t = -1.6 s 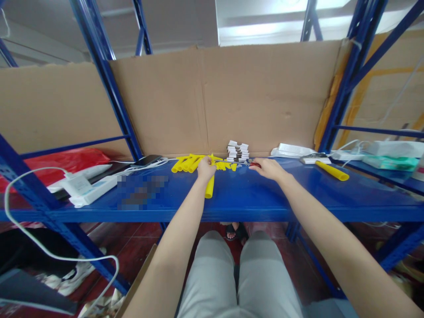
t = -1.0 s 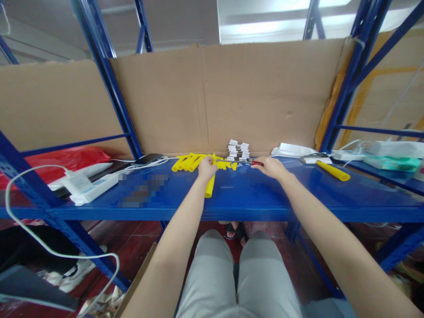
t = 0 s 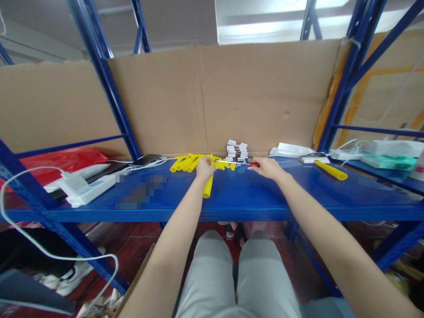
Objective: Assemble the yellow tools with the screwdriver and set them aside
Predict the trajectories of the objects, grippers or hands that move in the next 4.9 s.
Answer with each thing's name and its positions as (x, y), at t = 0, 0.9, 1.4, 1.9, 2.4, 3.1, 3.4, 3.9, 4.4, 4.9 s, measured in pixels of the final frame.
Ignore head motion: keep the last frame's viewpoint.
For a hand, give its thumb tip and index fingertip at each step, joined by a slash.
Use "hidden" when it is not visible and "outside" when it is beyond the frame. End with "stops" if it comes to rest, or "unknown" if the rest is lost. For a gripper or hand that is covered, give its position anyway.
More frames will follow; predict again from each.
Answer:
red-handled screwdriver: (244, 163) (244, 161) (243, 154) (240, 157) stops
yellow T-shaped scraper: (209, 177) (210, 174) (202, 164) stops
right hand: (248, 167)/(251, 166) (248, 165)/(251, 163) (249, 160)/(249, 157) (248, 162)/(249, 160) (247, 163)/(249, 159) (247, 164)/(247, 161) (246, 163)/(246, 161) (246, 163)/(248, 161) (244, 164)/(247, 165) (245, 165)/(244, 164)

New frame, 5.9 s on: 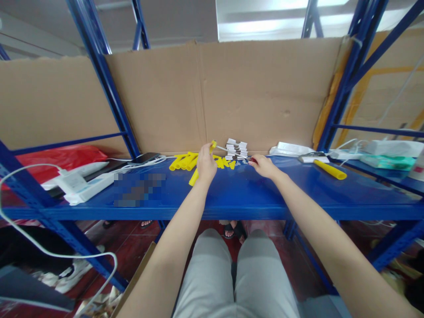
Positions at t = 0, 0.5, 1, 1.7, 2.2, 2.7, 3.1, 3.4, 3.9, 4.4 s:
red-handled screwdriver: (244, 158) (252, 164) (252, 169) (253, 169) stops
yellow T-shaped scraper: (202, 165) (203, 165) (203, 165) (206, 167) (218, 172) (222, 173) (228, 172) (227, 171) (227, 175) (228, 175)
left hand: (210, 154)/(212, 144) (210, 155)/(214, 144) (211, 155)/(215, 145) (215, 157)/(221, 151) (229, 167)/(236, 163) (231, 170)/(233, 165) (228, 174)/(232, 167) (229, 173)/(231, 164) (228, 168)/(224, 167) (219, 171)/(218, 171)
right hand: (249, 161)/(248, 162) (256, 164)/(256, 165) (255, 168)/(255, 167) (254, 167)/(254, 166) (241, 163)/(239, 159) (241, 166)/(240, 167) (247, 163)/(246, 164) (250, 161)/(246, 160) (251, 163)/(249, 165) (254, 158)/(254, 160)

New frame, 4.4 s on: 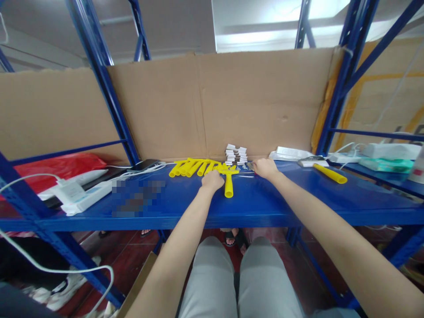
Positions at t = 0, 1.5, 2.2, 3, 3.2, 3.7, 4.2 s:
black and white card sleeve: hidden hidden (240, 150) (235, 158) (233, 160) (235, 154) (243, 150)
left hand: (219, 176)/(218, 177) (220, 182)/(219, 180) (221, 176)/(218, 171) (218, 160)/(218, 161) (222, 161)/(223, 163) (225, 162)/(224, 164) (226, 166)/(223, 167)
right hand: (254, 163)/(253, 165) (242, 150)/(240, 152) (241, 149)/(239, 151) (241, 160)/(238, 162) (244, 163)/(241, 165) (246, 157)/(248, 159) (254, 151)/(256, 157)

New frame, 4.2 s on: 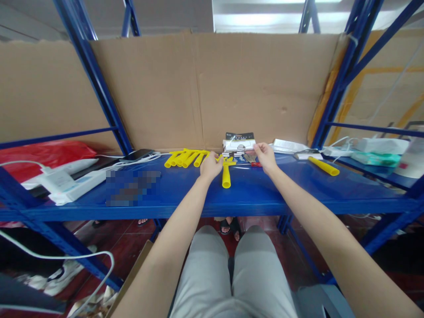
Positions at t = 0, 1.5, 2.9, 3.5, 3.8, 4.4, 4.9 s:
yellow T-shaped scraper: (226, 171) (205, 153) (213, 155) (221, 158) (226, 158) stops
black and white card sleeve: (240, 141) (235, 146) (230, 153) (227, 154) (227, 152) (224, 150) (224, 153)
left hand: (223, 157)/(220, 158) (207, 149)/(207, 151) (216, 149)/(215, 156) (222, 148)/(223, 148) (220, 152)/(221, 154) (219, 151)/(221, 154) (220, 153)/(221, 157)
right hand: (251, 142)/(254, 149) (244, 150)/(244, 154) (240, 153)/(241, 159) (238, 155)/(241, 159) (237, 154)/(242, 159) (230, 147)/(234, 152) (222, 151)/(227, 152)

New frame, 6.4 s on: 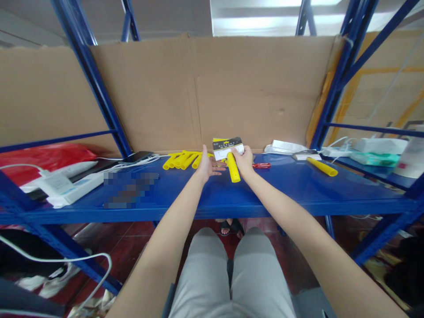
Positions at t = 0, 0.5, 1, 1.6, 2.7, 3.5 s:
black and white card sleeve: (228, 148) (231, 148) (235, 148) (230, 149) (218, 146) (227, 145)
left hand: (207, 143)/(222, 157) (239, 172)/(234, 172) (241, 174)/(235, 174) (235, 168)/(234, 151) (226, 167)/(219, 141) (226, 168)/(222, 142)
right hand: (231, 147)/(236, 148) (233, 145)/(238, 149) (240, 145)/(246, 146) (237, 148)/(238, 146) (220, 159)/(218, 149) (228, 160)/(223, 148)

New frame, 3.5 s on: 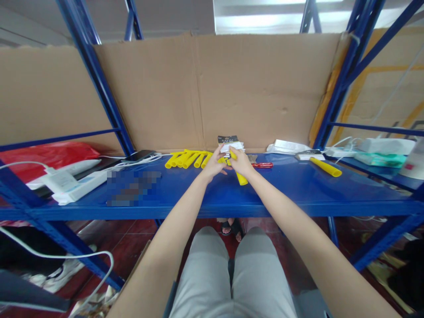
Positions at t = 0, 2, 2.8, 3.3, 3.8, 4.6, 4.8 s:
yellow T-shaped scraper: (236, 163) (315, 165) (315, 162) (315, 160) (316, 160) (319, 164) (319, 164)
black and white card sleeve: (229, 144) (306, 154) stops
right hand: (230, 159)/(225, 147) (308, 168)/(311, 163) unknown

